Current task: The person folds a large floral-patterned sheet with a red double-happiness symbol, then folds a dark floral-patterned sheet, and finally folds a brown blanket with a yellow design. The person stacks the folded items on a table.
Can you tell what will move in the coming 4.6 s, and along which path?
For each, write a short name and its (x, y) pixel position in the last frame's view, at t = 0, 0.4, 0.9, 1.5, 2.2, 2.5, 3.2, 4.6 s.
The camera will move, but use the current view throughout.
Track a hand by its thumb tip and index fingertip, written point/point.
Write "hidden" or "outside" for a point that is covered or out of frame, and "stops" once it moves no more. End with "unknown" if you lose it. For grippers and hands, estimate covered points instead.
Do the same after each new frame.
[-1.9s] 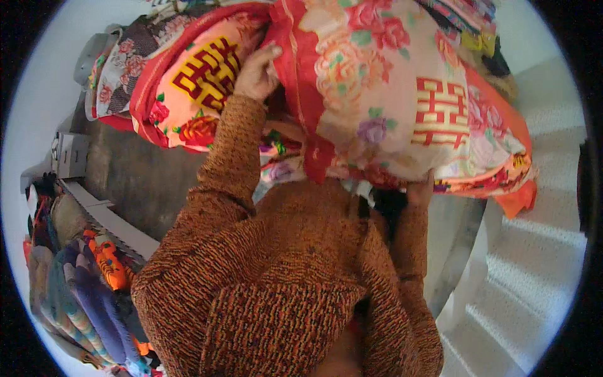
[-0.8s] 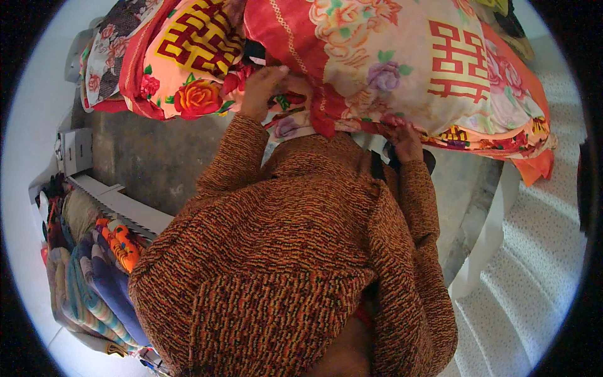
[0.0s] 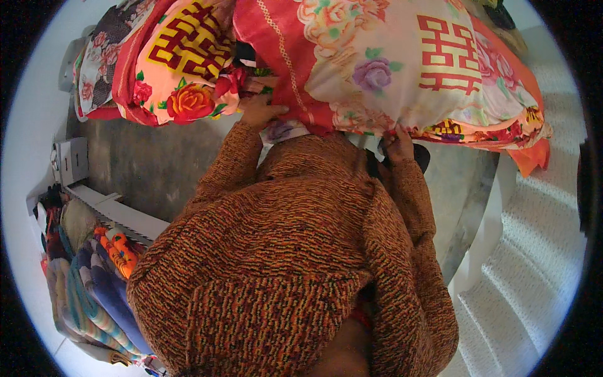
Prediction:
pink floral double-happiness sheet: (349, 66) (347, 66) (350, 74) (361, 92) (339, 84) (347, 91) (349, 101) (358, 124)
left hand: (286, 110)/(284, 102) (294, 136)/(291, 114) (313, 168)/(315, 161) (378, 227)/(409, 220) (390, 202)/(421, 175) (304, 147)/(311, 110) (282, 132)/(290, 120) (260, 156)/(269, 137)
right hand: (395, 126)/(396, 123) (388, 134)/(384, 135) (411, 132)/(402, 125) (465, 200)/(463, 191) (415, 189)/(435, 158) (463, 200)/(464, 201) (416, 223)/(425, 212) (473, 265)/(469, 266)

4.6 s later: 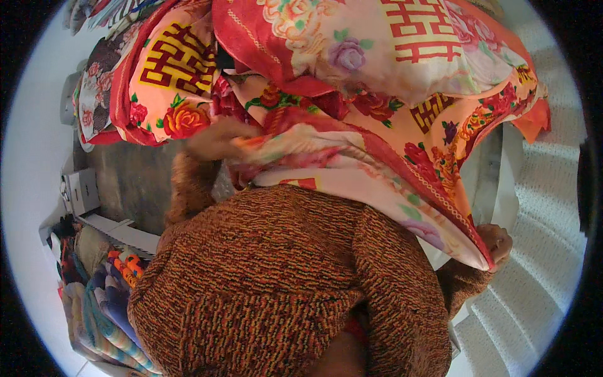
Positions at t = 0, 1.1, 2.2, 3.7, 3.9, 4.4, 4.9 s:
pink floral double-happiness sheet: (339, 108) outside (314, 0) (305, 4) (310, 5) (309, 10) (328, 27)
right hand: (492, 238)/(487, 241) outside outside (427, 37)/(430, 37) (453, 22)/(452, 25) outside outside

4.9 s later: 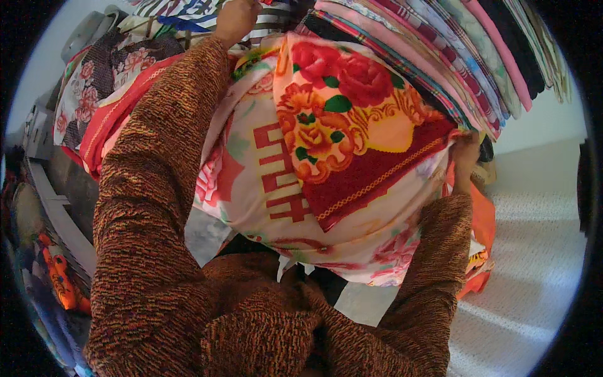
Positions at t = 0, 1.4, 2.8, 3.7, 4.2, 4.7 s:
pink floral double-happiness sheet: (325, 160) (262, 165) (257, 168) (382, 218) (324, 211) (321, 203)
left hand: (255, 11)/(254, 6) (144, 204)/(164, 198) (51, 178)/(57, 160) (501, 300)/(503, 280) (343, 278)/(353, 268) (208, 64)/(209, 53)
right hand: (460, 133)/(465, 133) (381, 178)/(395, 155) (366, 183)/(386, 159) (360, 184)/(382, 163) (341, 219)/(360, 198) (429, 276)/(436, 255)

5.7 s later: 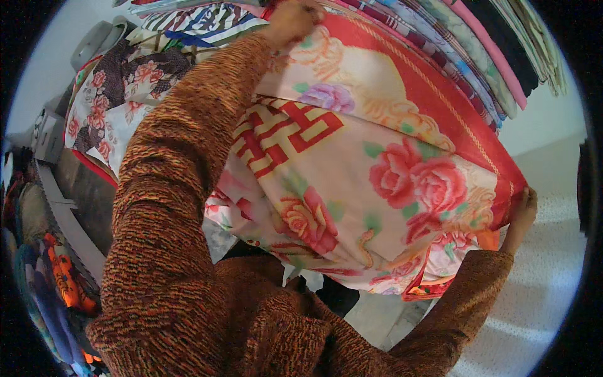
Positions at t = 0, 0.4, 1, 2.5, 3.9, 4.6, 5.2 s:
pink floral double-happiness sheet: (353, 165) (328, 172) (321, 163) (323, 162) (319, 186) (318, 207) (336, 202)
left hand: (317, 17)/(316, 13) (267, 25)/(267, 22) (224, 215)/(215, 187) (271, 61)/(272, 53) (286, 170)/(294, 138) (277, 240)/(281, 215) (241, 213)/(241, 206)
right hand: (527, 188)/(526, 187) (447, 212)/(450, 211) (419, 97)/(425, 91) (392, 225)/(409, 203) (395, 218)/(409, 198) (360, 281)/(381, 270) (419, 238)/(419, 239)

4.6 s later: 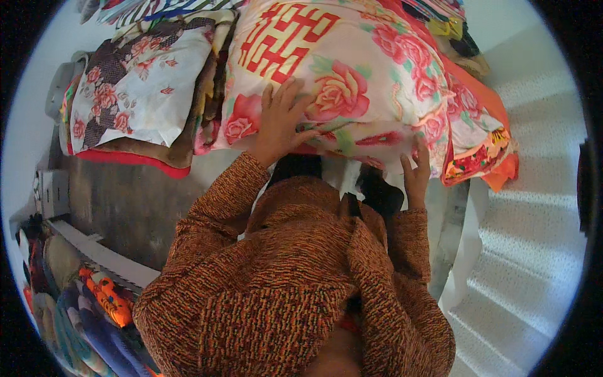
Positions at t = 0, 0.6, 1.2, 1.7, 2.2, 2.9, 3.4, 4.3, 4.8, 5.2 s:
pink floral double-happiness sheet: (339, 90) (349, 81) (361, 82) (350, 78) (356, 75) (352, 83) (359, 88) (341, 97) (333, 91) (353, 68)
left hand: (316, 129)/(313, 99) (274, 118)/(273, 109) (253, 125)/(256, 117) (341, 91)/(341, 54) (341, 96)/(337, 58) (337, 99)/(332, 60) (337, 94)/(331, 55) (325, 93)/(322, 55) (340, 98)/(334, 60) (343, 90)/(339, 58)
right hand: (402, 153)/(416, 136) (435, 103)/(435, 107) (434, 138)/(432, 136) (432, 100)/(434, 106) (452, 60)/(455, 61) (438, 37)/(442, 32) (450, 98)/(453, 93) (483, 152)/(479, 151) (491, 150)/(493, 145) (401, 23)/(403, 7)

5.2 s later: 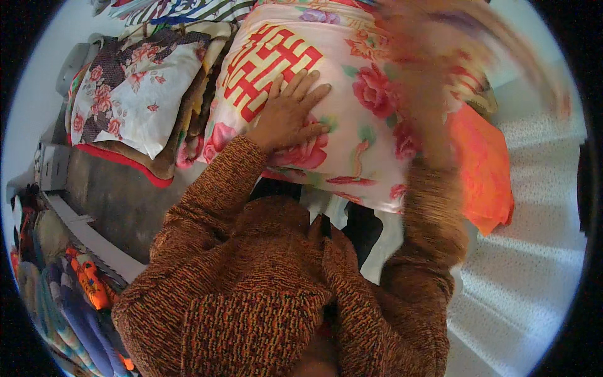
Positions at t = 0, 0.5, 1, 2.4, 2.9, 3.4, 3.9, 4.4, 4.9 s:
pink floral double-happiness sheet: (334, 104) (329, 112) (346, 112) (343, 118) (346, 112) (347, 99) (335, 98) (332, 79) (333, 95)
left hand: (325, 125)/(327, 90) (241, 120)/(232, 96) (268, 76)/(274, 54) (273, 54)/(262, 33) (268, 61)/(260, 37) (263, 61)/(259, 39) (267, 36)/(264, 26) outside (261, 14)/(255, 17)
right hand: (394, 58)/(400, 38) (349, 180)/(351, 161) (433, 193)/(445, 185) (401, 206)/(392, 197) (400, 224)/(393, 225) (463, 122)/(464, 119) (460, 100)/(456, 99) (467, 87)/(465, 89) (451, 85)/(450, 84)

